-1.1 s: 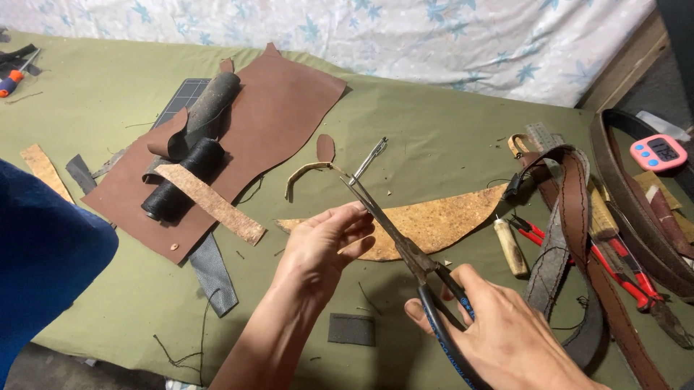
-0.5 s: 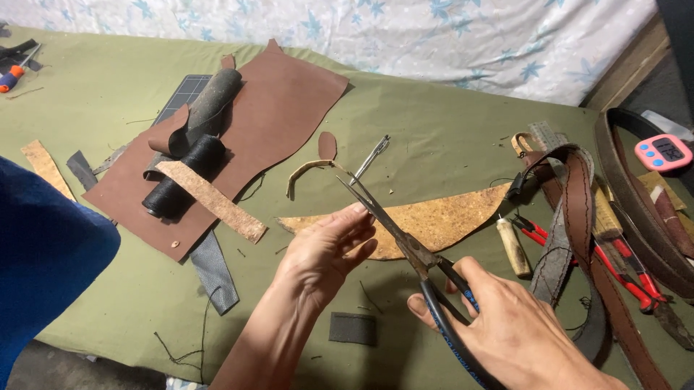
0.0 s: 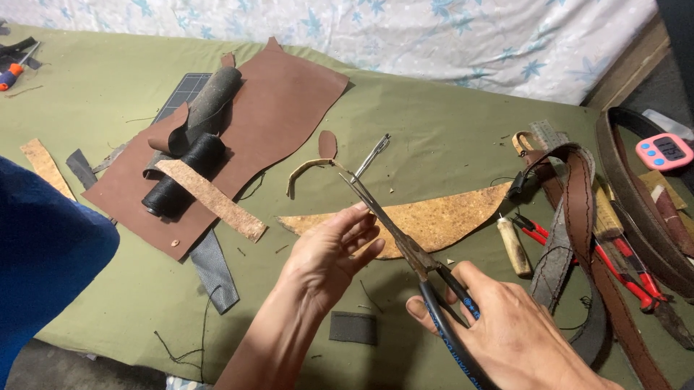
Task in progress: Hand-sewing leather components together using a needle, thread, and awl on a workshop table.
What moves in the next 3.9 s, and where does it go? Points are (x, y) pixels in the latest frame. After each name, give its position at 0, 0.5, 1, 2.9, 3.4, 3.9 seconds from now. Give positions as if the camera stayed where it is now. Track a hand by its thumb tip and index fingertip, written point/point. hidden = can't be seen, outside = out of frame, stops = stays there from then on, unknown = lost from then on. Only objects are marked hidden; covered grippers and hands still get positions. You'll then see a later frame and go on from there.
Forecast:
large scissors with black and blue handles: (420, 261) (422, 266) (438, 260) (567, 181) (573, 175) (584, 164)
tiny tan cork piece: (368, 208) (368, 211) (364, 199) hidden (368, 224) (352, 212)
left hand: (367, 204)/(364, 211) (365, 210)/(363, 215) (360, 200)/(363, 203) (362, 219)/(364, 219) (367, 224)/(369, 218) (352, 213)/(353, 204)
right hand: (412, 305)/(453, 313) (417, 306)/(470, 323) (447, 274)/(445, 314) (576, 210)/(573, 218) unknown

